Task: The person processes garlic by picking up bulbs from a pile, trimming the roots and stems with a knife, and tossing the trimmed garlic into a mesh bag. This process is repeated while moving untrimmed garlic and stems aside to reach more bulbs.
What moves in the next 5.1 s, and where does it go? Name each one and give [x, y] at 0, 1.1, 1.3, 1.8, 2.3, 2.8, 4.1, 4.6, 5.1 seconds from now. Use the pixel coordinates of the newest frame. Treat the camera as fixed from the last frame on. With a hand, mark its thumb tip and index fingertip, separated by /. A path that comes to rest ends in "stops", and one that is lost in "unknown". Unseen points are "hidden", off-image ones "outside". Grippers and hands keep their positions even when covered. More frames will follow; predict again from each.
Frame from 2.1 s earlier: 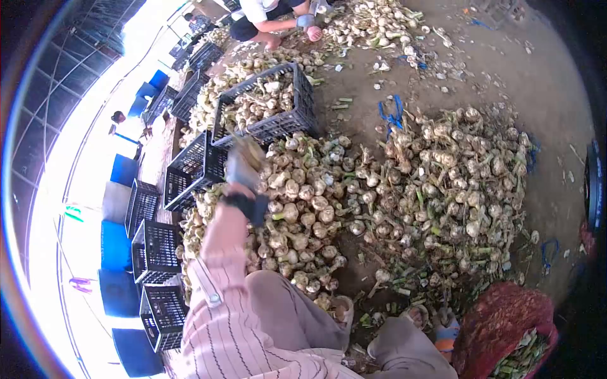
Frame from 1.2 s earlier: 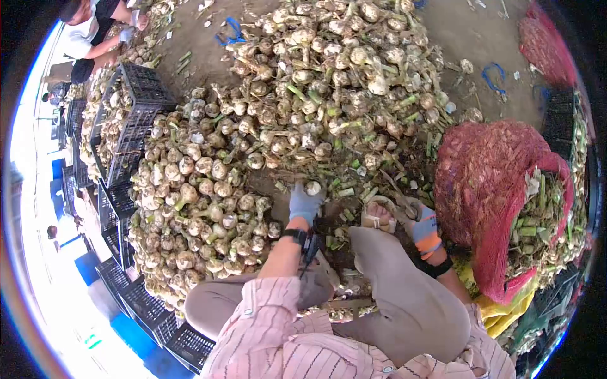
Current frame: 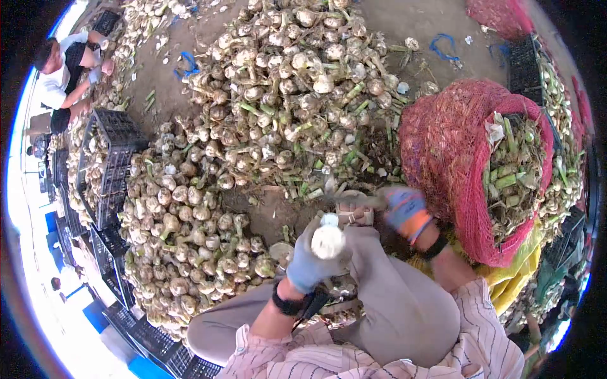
steel knife: [353, 200] [372, 195] [348, 186] [296, 240] [364, 146] [371, 149] [366, 212] [368, 205] [321, 69]
small white garlic bulb: [328, 243] [284, 250] [288, 251] [297, 253] hidden hidden hidden hidden hidden
garlic bulb: hidden hidden hidden hidden hidden [325, 195] [341, 230] [325, 233] hidden
left hand: [351, 251]/[336, 223] [292, 269]/[298, 247] [244, 280]/[249, 263] [303, 275]/[298, 257] [186, 298]/[179, 289] [342, 205]/[338, 185] [350, 240]/[353, 209] [322, 249]/[338, 232] [168, 290]/[155, 278]
right hand: [382, 213]/[379, 199] [389, 208]/[386, 198] [353, 199]/[348, 187] [333, 244]/[323, 221] [362, 167]/[370, 151] [356, 197]/[349, 189] [362, 229]/[356, 208] [386, 218]/[376, 204] [326, 82]/[327, 64]

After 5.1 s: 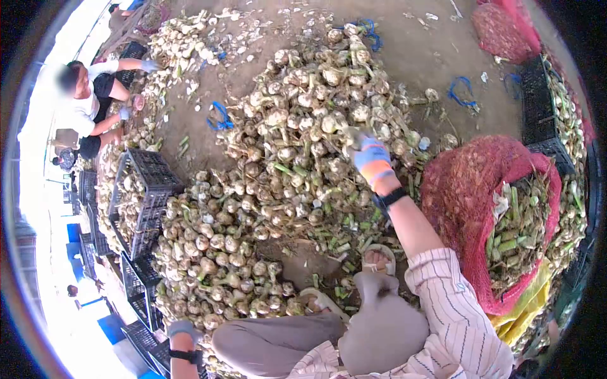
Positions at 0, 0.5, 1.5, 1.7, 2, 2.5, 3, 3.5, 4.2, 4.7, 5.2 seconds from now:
steel knife: [349, 138] [370, 193] [352, 276] [400, 225] [350, 267] [404, 240] [387, 219] [367, 196] [348, 291] [355, 296] [406, 229]
garlic bulb: hidden [322, 218] [353, 277] [350, 288] [358, 281] hidden hidden hidden hidden hidden hidden
large garlic bulb: hidden hidden hidden hidden hidden hidden hidden [355, 167] [356, 277] [346, 286] [352, 297]
left hand: [205, 326]/[193, 314] [329, 223]/[324, 213] [367, 295]/[366, 271] [368, 306]/[357, 269] [361, 287]/[370, 273] [319, 298]/[324, 292] [214, 303]/[200, 285] [328, 207]/[335, 199] [367, 294]/[369, 277] [356, 301]/[356, 274] [357, 306]/[360, 272]
right hand: [354, 152]/[354, 133] [372, 213]/[372, 194] [387, 274]/[390, 258] [410, 248]/[410, 238] [385, 272]/[386, 258] [405, 250]/[408, 243] [374, 154]/[376, 154] [361, 206]/[362, 195] [378, 288]/[379, 269] [385, 296]/[379, 274] [408, 257]/[406, 242]

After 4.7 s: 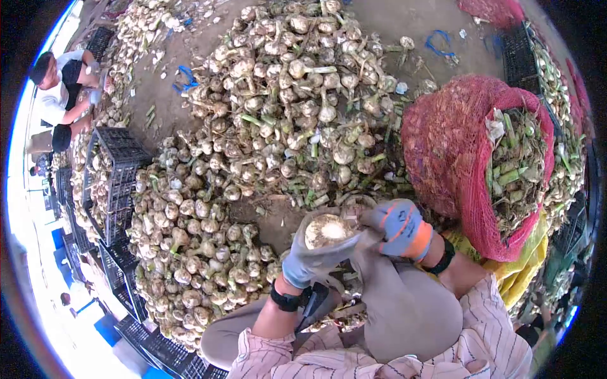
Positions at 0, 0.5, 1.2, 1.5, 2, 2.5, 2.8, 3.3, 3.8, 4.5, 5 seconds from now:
steel knife: [340, 246] [390, 168] [331, 234] [344, 201] [365, 145] [345, 224] [325, 238] [344, 208] [373, 193] [356, 122] [356, 173]
large garlic bulb: [328, 233] [337, 244] [350, 248] hidden hidden hidden hidden hidden hidden hidden hidden
garlic bulb: hidden hidden hidden hidden [343, 158] [326, 211] [334, 221] [339, 228] [356, 220] hidden hidden
left hand: [342, 251]/[338, 218] [345, 254]/[343, 213] [357, 266]/[364, 260] [198, 315]/[192, 302] [335, 199]/[335, 191] [350, 232]/[323, 193] [356, 241]/[346, 211] [358, 242]/[362, 219] [359, 247]/[370, 236] [168, 292]/[159, 285] [346, 222]/[325, 190]
right hand: [375, 244]/[365, 216] [395, 200]/[392, 182] [375, 224]/[372, 213] [410, 212]/[413, 200] [363, 155]/[365, 149] [373, 229]/[367, 207] [368, 229]/[365, 208] [386, 213]/[381, 198] [393, 200]/[394, 194] [349, 157]/[354, 157] [357, 212]/[352, 199]

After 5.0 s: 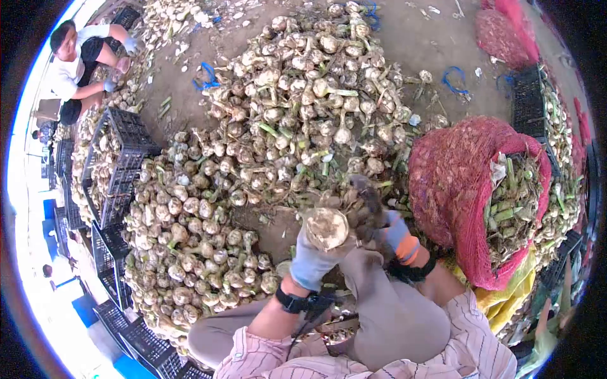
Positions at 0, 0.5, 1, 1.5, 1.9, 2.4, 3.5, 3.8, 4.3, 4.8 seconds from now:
steel knife: [368, 197] [327, 265] [398, 197] [332, 242] [377, 218] [386, 163] [375, 226] [385, 194] [379, 236] [387, 253]
large garlic bulb: [327, 228] [344, 245] [335, 264] [353, 258] [318, 246] hidden hidden hidden hidden hidden
garlic bulb with green stem: [372, 190] [372, 190] [372, 190] [372, 190] [372, 190] [370, 188] [345, 250] [366, 246] [352, 263] [345, 270]
left hand: [355, 241]/[340, 209] [363, 259]/[361, 236] [354, 277]/[348, 242] [354, 270]/[361, 260] [324, 267]/[327, 263] [313, 240]/[305, 226] [363, 262]/[353, 234] [374, 255]/[363, 216] [365, 267]/[368, 244] [353, 275]/[355, 251]
right hand: [364, 233]/[360, 220] [373, 262]/[368, 236] [404, 219]/[404, 211] [375, 242]/[373, 228] [390, 225]/[391, 217] [381, 189]/[383, 184] [384, 243]/[384, 227] [379, 238]/[373, 229] [382, 252]/[381, 236] [401, 262]/[394, 253]

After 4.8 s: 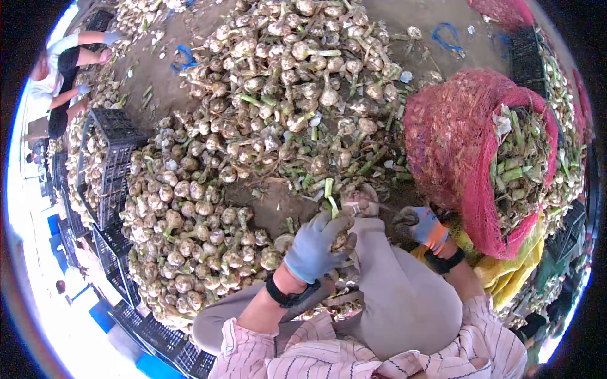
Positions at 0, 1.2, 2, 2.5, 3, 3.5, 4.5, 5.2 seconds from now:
steel knife: [387, 219] [356, 193] [355, 138] [334, 156] [319, 215] [369, 194] [384, 168] [376, 163]
garlic bulb: hidden hidden hidden [311, 157] [332, 196] [335, 219] [345, 217] hidden
left hand: [348, 246]/[348, 219] [263, 273]/[257, 251] [264, 136]/[262, 149] [320, 163]/[317, 149] [350, 216]/[336, 187] [353, 231]/[349, 207] [358, 228]/[356, 188] [275, 221]/[282, 199]
right hand: [403, 228]/[394, 219] [366, 214]/[367, 204] [361, 165]/[359, 155] [357, 167]/[354, 149] [360, 221]/[359, 196] [384, 211]/[383, 189] [371, 209]/[362, 191] [373, 170]/[376, 157]

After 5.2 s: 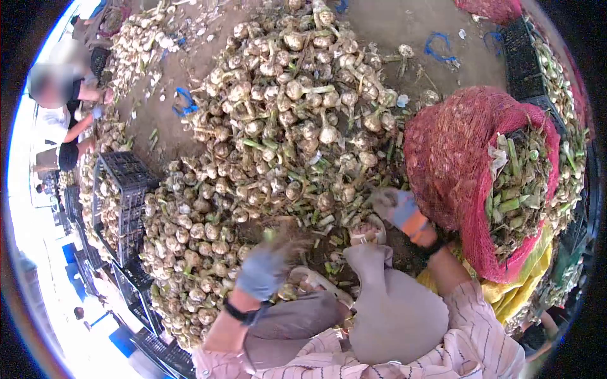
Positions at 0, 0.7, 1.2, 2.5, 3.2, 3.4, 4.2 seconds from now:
steel knife: [377, 199] [361, 150] [328, 246] [374, 231] [357, 149] [381, 153] [326, 261]
garlic bulb: hidden [331, 196] [340, 233] [335, 258] hidden hidden hidden
garlic bulb: hidden hidden hidden [320, 206] [320, 206] [319, 190] [326, 257]
left hand: [285, 266]/[289, 247] [351, 208]/[323, 175] [365, 250]/[346, 219] [337, 275]/[350, 259] [299, 232]/[289, 210] [324, 204]/[324, 181] [342, 256]/[348, 242]
right hand: [375, 207]/[377, 193] [346, 189]/[333, 181] [370, 250]/[367, 225] [390, 240]/[385, 222] [355, 177]/[356, 165] [382, 179]/[379, 162] [365, 262]/[360, 239]

